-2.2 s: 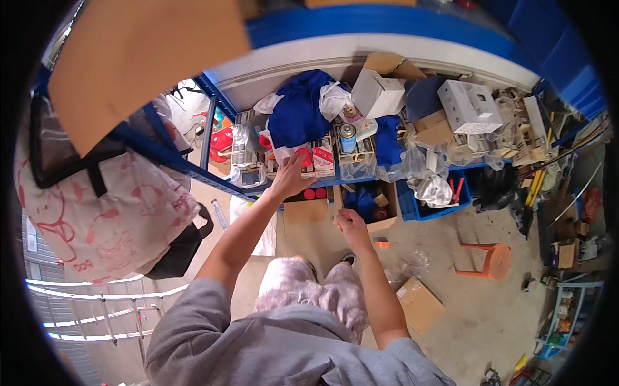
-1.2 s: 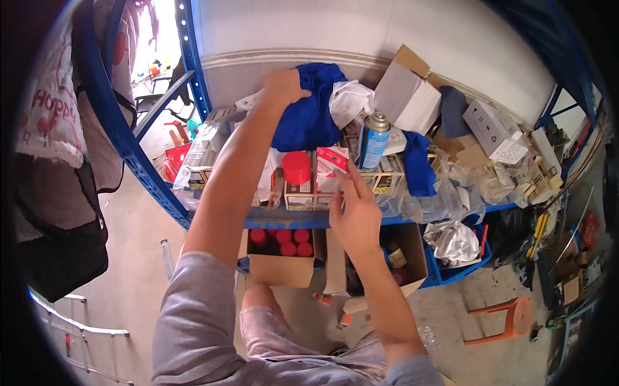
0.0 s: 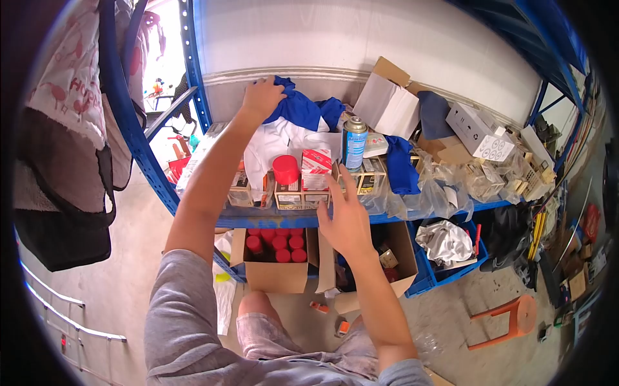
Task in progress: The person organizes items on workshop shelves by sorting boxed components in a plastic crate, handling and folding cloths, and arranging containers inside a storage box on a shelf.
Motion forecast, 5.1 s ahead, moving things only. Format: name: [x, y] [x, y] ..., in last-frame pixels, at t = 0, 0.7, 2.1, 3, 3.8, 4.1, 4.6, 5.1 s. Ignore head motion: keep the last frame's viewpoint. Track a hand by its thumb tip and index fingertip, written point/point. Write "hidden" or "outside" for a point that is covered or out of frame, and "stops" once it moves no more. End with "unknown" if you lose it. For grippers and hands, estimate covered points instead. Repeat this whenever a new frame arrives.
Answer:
blue cloth: [295, 104] [255, 37] [269, 224] [332, 105] [192, 114] outside [444, 231] [363, 259]
left hand: [284, 97]/[279, 91] outside [218, 157]/[244, 155] [274, 7]/[297, 31] [69, 84]/[113, 67] [185, 243]/[211, 196] [162, 168]/[192, 167] [128, 120]/[138, 119]
right hand: [327, 205]/[330, 178] [353, 134]/[354, 118] [350, 193]/[349, 201] outside/[489, 18] unknown

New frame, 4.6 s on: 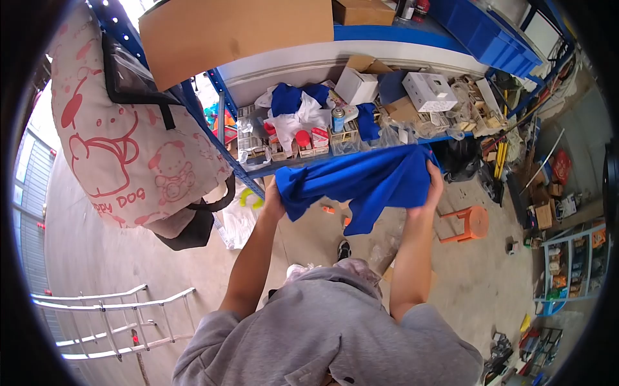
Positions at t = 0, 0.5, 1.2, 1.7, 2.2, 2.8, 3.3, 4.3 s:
blue cloth: [358, 183] [345, 187] [332, 193] [331, 194] [307, 183] [286, 192] [316, 159] [306, 154]
left hand: [278, 173]/[292, 171] [269, 167]/[266, 162] [285, 210]/[283, 197] [290, 157]/[289, 158] [302, 157]/[306, 159] [290, 188]/[284, 182] [316, 135]/[318, 132] [296, 143]/[296, 142]
right hand: [429, 162]/[417, 153] [363, 156]/[363, 148] [360, 161]/[365, 163] [364, 167]/[358, 158] [318, 151]/[313, 146] [297, 186]/[292, 173] [337, 130]/[332, 131] [285, 116]/[284, 112]

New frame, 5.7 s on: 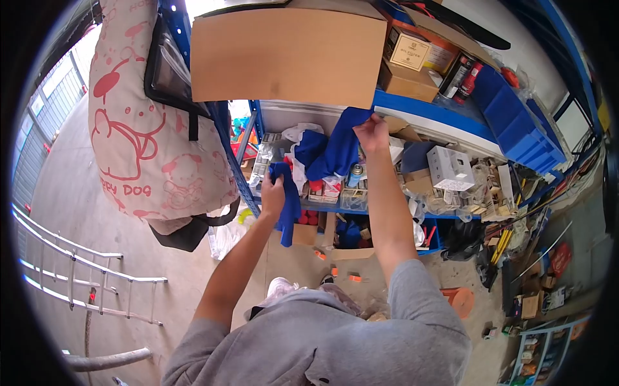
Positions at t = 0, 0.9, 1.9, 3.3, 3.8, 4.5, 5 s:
blue cloth: [285, 201] [308, 202] [371, 215] [404, 202] [391, 178] [382, 203] [371, 199]
third blue cloth: [311, 151] [311, 151] [330, 150] hidden hidden hidden hidden
small white cloth: hidden hidden hidden [328, 166] [387, 151] [389, 201] [363, 199]
left hand: [281, 176]/[280, 174] [308, 179]/[304, 168] [325, 130]/[320, 125] [332, 152]/[331, 151] [396, 150]/[403, 144] [303, 174]/[296, 178] [303, 173]/[294, 175]
right hand: [368, 113]/[364, 107] [320, 188]/[321, 173] [378, 207]/[381, 196] [414, 200]/[421, 187] [399, 171]/[405, 154] [403, 207]/[409, 182] [378, 204]/[384, 184]

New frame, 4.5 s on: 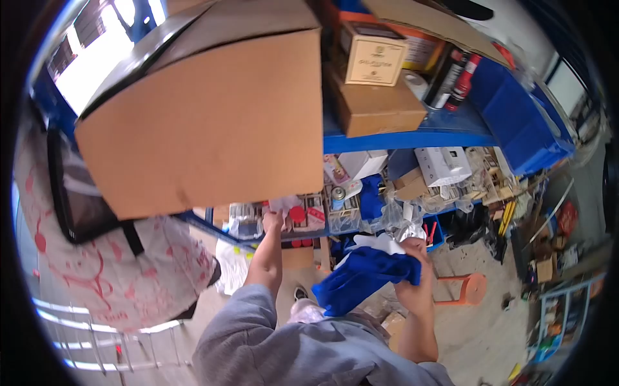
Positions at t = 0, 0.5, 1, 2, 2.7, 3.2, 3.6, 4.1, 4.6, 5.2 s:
blue cloth: [364, 277] [351, 266] [314, 255] [339, 248] [345, 252] [349, 259] [367, 265] [417, 253] [317, 273] [257, 257]
small white cloth: [377, 243] [346, 243] [312, 221] hidden hidden hidden hidden hidden hidden hidden
white cloth: [283, 206] [285, 205] [272, 197] [301, 257] [321, 246] [323, 268] hidden hidden hidden hidden
long white cloth: hidden hidden hidden hidden hidden [282, 206] [321, 265] [376, 250] [293, 246] [231, 210]
left hand: [282, 209]/[276, 213] [281, 205]/[274, 208] [252, 173]/[254, 169] [284, 234]/[286, 224] [276, 158]/[273, 152] [243, 178]/[249, 161] [359, 296]/[364, 273] [326, 296]/[309, 270] [330, 268]/[319, 253] [269, 251]/[248, 225]
right hand: [390, 274]/[395, 246] [362, 266]/[365, 246] [324, 244]/[322, 226] [339, 241]/[349, 211] [348, 246]/[357, 228] [341, 239]/[344, 215] [358, 259]/[366, 231] [414, 245]/[407, 217] [314, 274]/[302, 241] [257, 259]/[253, 237]

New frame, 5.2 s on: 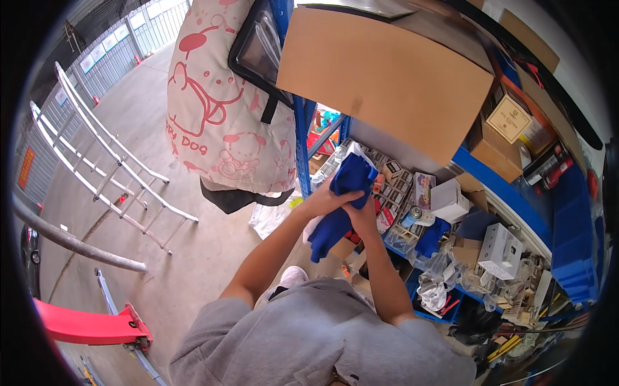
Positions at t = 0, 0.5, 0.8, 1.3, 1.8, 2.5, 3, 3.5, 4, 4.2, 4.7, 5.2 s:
blue cloth: [343, 198] [337, 166] [326, 161] [327, 160] [328, 155] [320, 168] stops
long white cloth: [354, 151] [319, 158] [330, 132] hidden hidden hidden hidden hidden [305, 168] stops
small orange box: [352, 197] [352, 197] [352, 197] [352, 197] [352, 197] [352, 197] [356, 215] [360, 237] [380, 260] [372, 268] [373, 269] hidden
small orange box: [379, 182] [379, 182] [379, 182] [379, 182] [379, 182] [379, 182] [379, 182] [379, 182] [383, 178] [380, 176] [387, 262] hidden
left hand: [362, 196]/[355, 171] [346, 194]/[335, 183] [329, 173]/[313, 163] [332, 169]/[312, 161] [342, 173]/[334, 159] [323, 200]/[323, 186] [351, 191]/[352, 190] [368, 229]/[370, 227] [385, 186]/[376, 178] [381, 181]/[374, 178] [375, 266]/[380, 260] [363, 204]/[363, 196]
right hand: [340, 201]/[348, 184] [349, 117]/[348, 120] [333, 137]/[334, 142] [349, 193]/[347, 196] [359, 246]/[356, 249] [343, 246]/[341, 247] [348, 239]/[347, 239] [364, 234]/[367, 230] [389, 257]/[392, 256] [382, 266]/[384, 263] [382, 267]/[382, 265] [366, 324]/[366, 326]

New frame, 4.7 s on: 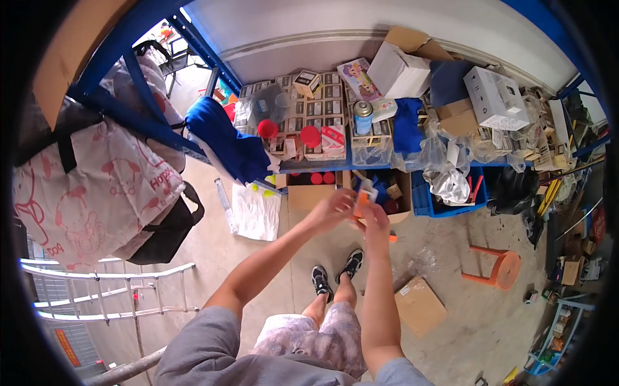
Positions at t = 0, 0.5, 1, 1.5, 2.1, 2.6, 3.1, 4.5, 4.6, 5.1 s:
small orange box: [289, 148] [291, 143] [289, 155] [382, 242] hidden hidden hidden hidden hidden hidden
red plastic cap: [310, 136] [310, 136] [310, 136] [310, 136] [298, 131] [267, 125] [354, 234] hidden hidden hidden
red plastic cap: [268, 129] [268, 129] [268, 129] [268, 129] [268, 129] [268, 126] [354, 235] hidden hidden hidden
left hand: [355, 210]/[356, 197] [295, 144]/[288, 134] [296, 157]/[286, 151] [344, 227]/[338, 215] [307, 136]/[290, 120] [277, 131]/[261, 113] [360, 237]/[352, 224] [318, 246]/[317, 246] [313, 246]/[312, 247] [353, 216]/[344, 200]
right hand: [363, 207]/[363, 203] [399, 263]/[401, 265] [361, 236]/[362, 233] [379, 240]/[386, 242] [370, 239]/[371, 237] [361, 231]/[359, 230] [365, 226]/[366, 227] [377, 238]/[374, 238] [375, 230]/[374, 231] [369, 238]/[375, 236]

